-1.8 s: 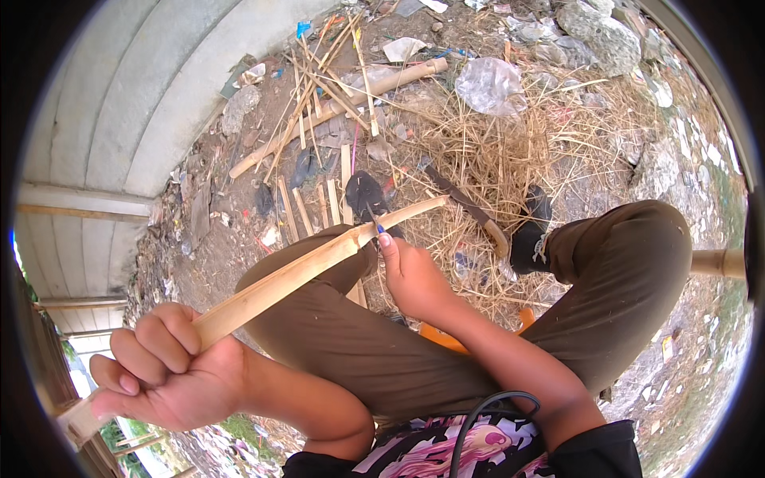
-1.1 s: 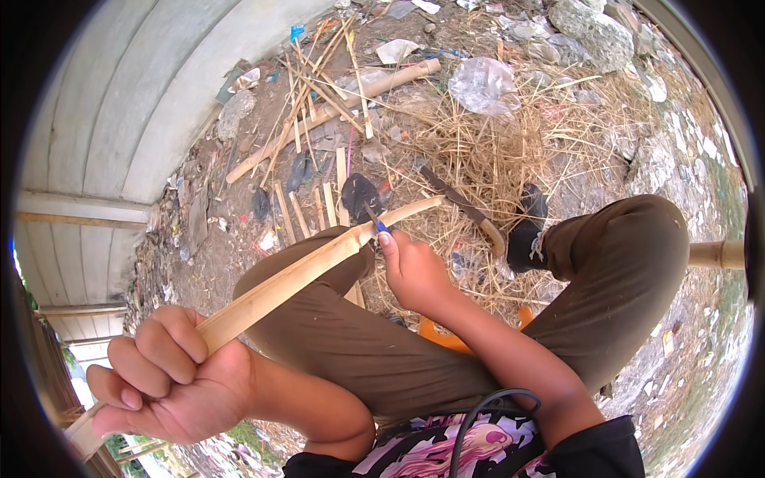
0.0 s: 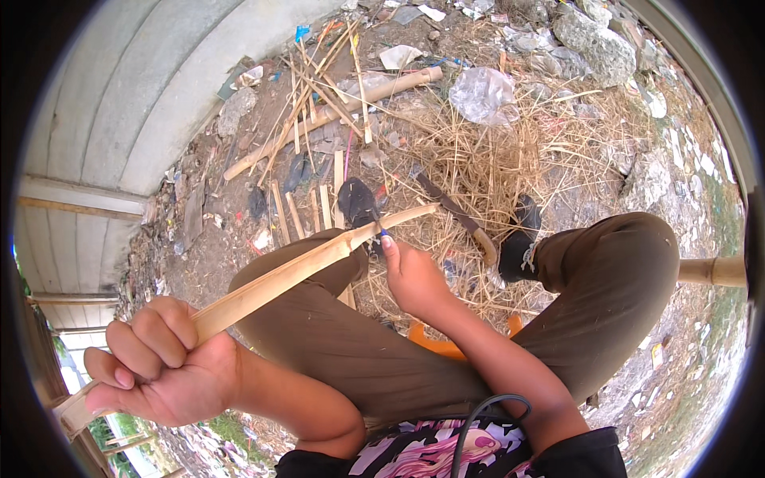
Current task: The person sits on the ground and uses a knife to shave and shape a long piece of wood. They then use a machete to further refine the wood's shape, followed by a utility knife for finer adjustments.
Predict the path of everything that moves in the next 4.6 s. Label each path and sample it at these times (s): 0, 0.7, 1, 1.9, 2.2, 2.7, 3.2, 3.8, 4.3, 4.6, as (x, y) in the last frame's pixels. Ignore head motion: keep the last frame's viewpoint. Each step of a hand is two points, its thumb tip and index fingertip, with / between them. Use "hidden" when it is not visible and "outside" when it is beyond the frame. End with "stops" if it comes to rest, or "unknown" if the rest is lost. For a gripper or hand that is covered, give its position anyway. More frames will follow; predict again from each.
long tapered bamboo strip: (273, 284) (269, 292) (260, 293) (266, 281) (275, 286) (276, 282) (276, 289) (244, 301) (261, 299) (261, 283)
blue utility knife: (384, 234) (416, 222) (400, 223) (404, 217) (417, 215) (428, 212) (413, 220) (384, 236) (370, 236) (358, 235)
left hand: (93, 405)/(131, 381) (97, 420)/(136, 394) (96, 405)/(133, 383) (89, 388)/(129, 372) (86, 403)/(126, 391) (82, 367)/(111, 373) (92, 377)/(117, 386) (100, 397)/(140, 370) (104, 424)/(148, 391) (93, 385)/(135, 360)
right hand: (385, 239)/(392, 263) (417, 227)/(419, 251) (404, 229)/(406, 251) (405, 221)/(410, 243) (419, 219)/(424, 241) (428, 212)/(434, 234) (444, 224)/(451, 242) (387, 234)/(405, 271) (375, 243)/(380, 265) (364, 241)/(377, 268)

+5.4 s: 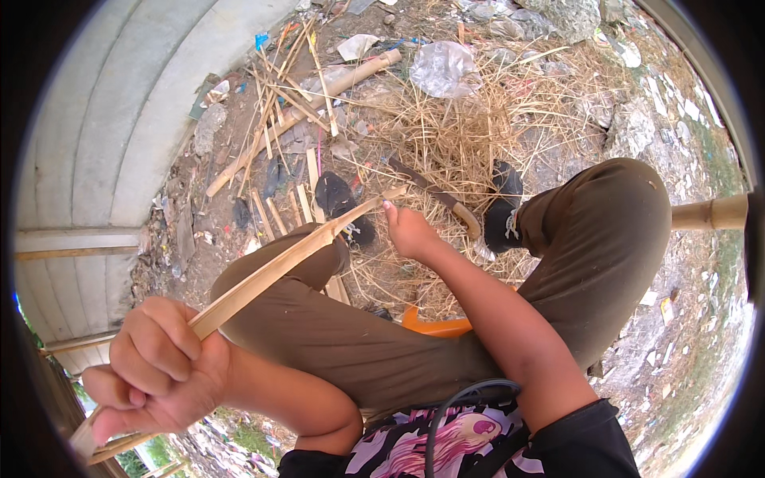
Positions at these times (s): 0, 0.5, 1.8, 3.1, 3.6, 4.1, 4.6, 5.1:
long tapered bamboo strip: (255, 284) (242, 273) (227, 276) (201, 288) (195, 278) (183, 263) (195, 266) (177, 287)
blue utility knife: (386, 203) (374, 201) (419, 212) (358, 193) (287, 170) (251, 172) (394, 134) (401, 152)
left hand: (99, 436)/(137, 389) (91, 390)/(131, 365) (93, 380)/(132, 362) (330, 244)/(313, 200) (280, 231)/(273, 192) (240, 217)/(241, 185) (245, 213)/(269, 192) (122, 316)/(197, 268)
right hand: (388, 202)/(395, 229) (378, 204)/(389, 223) (401, 186)/(409, 208) (385, 42)/(290, 84) (369, 132)/(309, 128) (412, 170)/(385, 180) (402, 85)/(374, 115) (405, 145)/(402, 173)

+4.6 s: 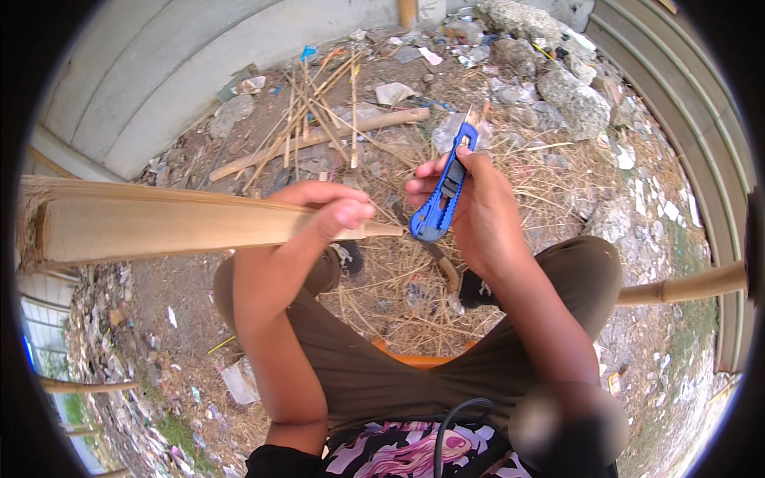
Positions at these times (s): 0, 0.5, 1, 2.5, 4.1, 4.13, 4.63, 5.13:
long tapered bamboo strip: (268, 222) (252, 231) (240, 234) (277, 240) (246, 233) stops
blue utility knife: (446, 183) (419, 199) (373, 229) (375, 233) (358, 239) (352, 238) (342, 238) (344, 237)
left hand: (349, 195)/(357, 189) (173, 234)/(273, 223) (178, 239)/(264, 241) (182, 269)/(271, 256) (157, 248)/(236, 242) (158, 247)/(236, 242) (164, 247)/(235, 243) (158, 248)/(231, 242)
right hand: (465, 151)/(436, 164) (425, 194)/(415, 217) (374, 235)/(367, 256) (378, 238)/(380, 254) (361, 242)/(355, 261) (356, 244)/(352, 261) (348, 244)/(349, 260) (350, 242)/(346, 263)

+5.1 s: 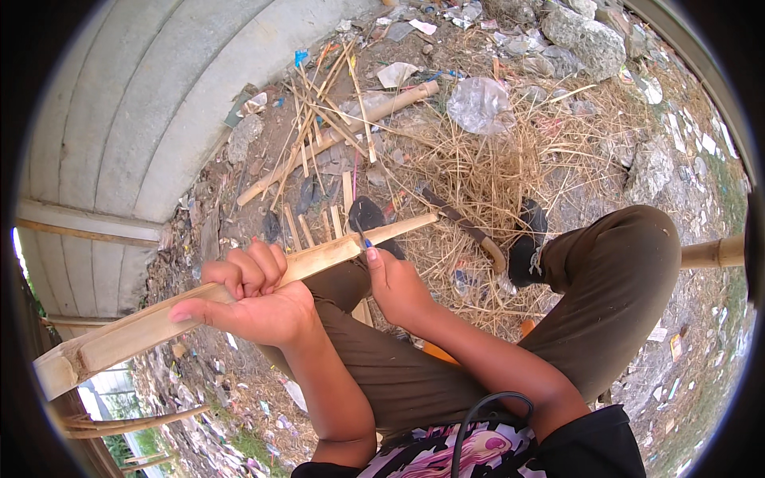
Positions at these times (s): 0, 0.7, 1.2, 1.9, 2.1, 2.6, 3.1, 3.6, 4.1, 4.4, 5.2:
long tapered bamboo strip: (249, 281) (256, 282) (273, 283) (290, 274) (279, 270) (297, 351) (297, 349) (295, 349) (310, 352) (305, 349) (313, 361)
blue utility knife: (368, 245) (394, 233) (405, 232) (430, 227) (413, 216) (392, 282) (392, 283) (391, 281) (411, 251) (389, 273) (411, 253)
left hand: (169, 320)/(236, 294) (175, 322)/(248, 293) (179, 336)/(256, 301) (182, 351)/(262, 313) (177, 338)/(275, 306) (234, 430)/(308, 381) (232, 436)/(304, 393) (243, 434)/(310, 396) (238, 439)/(310, 391) (232, 431)/(304, 387) (249, 444)/(318, 392)
right hand: (373, 250)/(376, 269) (397, 239)/(403, 258) (409, 236)/(414, 253) (432, 228)/(432, 248) (415, 217)/(416, 244) (397, 287)/(409, 310) (396, 287)/(405, 306) (398, 282)/(410, 305) (414, 258)/(422, 279) (395, 276)/(404, 294) (413, 259)/(424, 281)

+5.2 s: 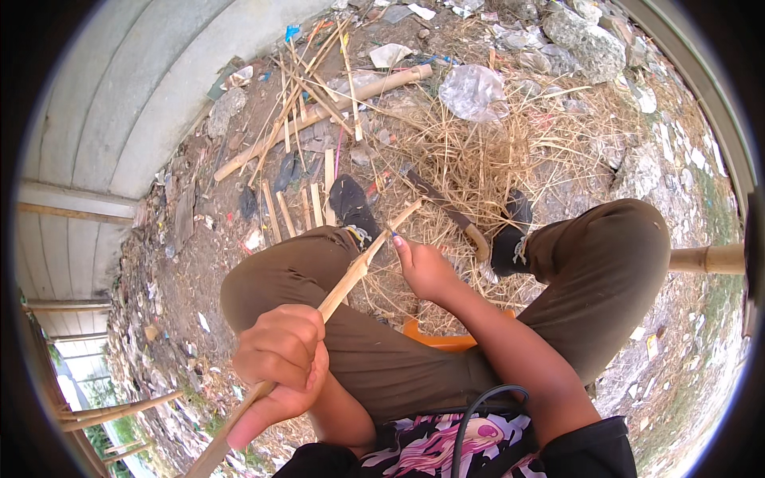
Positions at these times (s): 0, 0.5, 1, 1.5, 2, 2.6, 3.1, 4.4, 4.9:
long tapered bamboo strip: (295, 347) (292, 341) (284, 337) (274, 333) (246, 352) (228, 338) (232, 340) (249, 342) (245, 343)
blue utility knife: (394, 234) (394, 232) (399, 223) (411, 225) (381, 255) (371, 238) (373, 242) (379, 242) (392, 223)
left hand: (228, 444)/(301, 382) (221, 439)/(295, 379) (216, 432)/(289, 378) (198, 412)/(276, 381) (201, 411)/(265, 354) (196, 373)/(253, 332) (197, 383)/(258, 338) (205, 406)/(257, 354) (201, 391)/(262, 342)
right hand: (396, 241)/(406, 264) (397, 237)/(403, 261) (403, 227)/(415, 247) (413, 227)/(417, 249) (382, 259)/(397, 285) (374, 244)/(385, 260) (377, 247)/(387, 265) (381, 246)/(395, 265) (392, 226)/(400, 243)

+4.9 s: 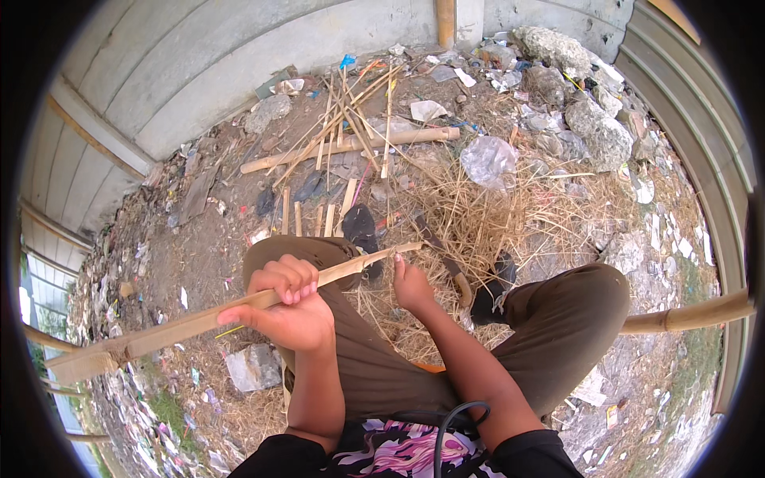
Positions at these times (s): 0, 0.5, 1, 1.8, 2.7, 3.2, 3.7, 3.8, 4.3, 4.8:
long tapered bamboo strip: (273, 295) (265, 292) (269, 294) (275, 307) (283, 299) (287, 300) (267, 300) (263, 290) (255, 277) (258, 287)
blue utility knife: (397, 255) (387, 255) (386, 263) hidden hidden hidden (431, 264) (436, 264) (428, 269) (376, 268)
left hand: (214, 324)/(286, 300) (197, 322)/(259, 300) (199, 331)/(268, 309) (254, 324)/(315, 297) (246, 331)/(306, 305) (241, 339)/(308, 312) (223, 324)/(291, 300) (223, 314)/(288, 292) (209, 296)/(272, 270) (208, 307)/(271, 287)
right hand: (397, 256)/(399, 275) (387, 258)/(391, 276) (389, 265)/(395, 283) (408, 260)/(410, 275) (415, 252)/(417, 264) (423, 252)/(427, 271) (430, 249)/(426, 268) (432, 248)/(432, 266) (431, 241)/(423, 271) (378, 270)/(379, 289)

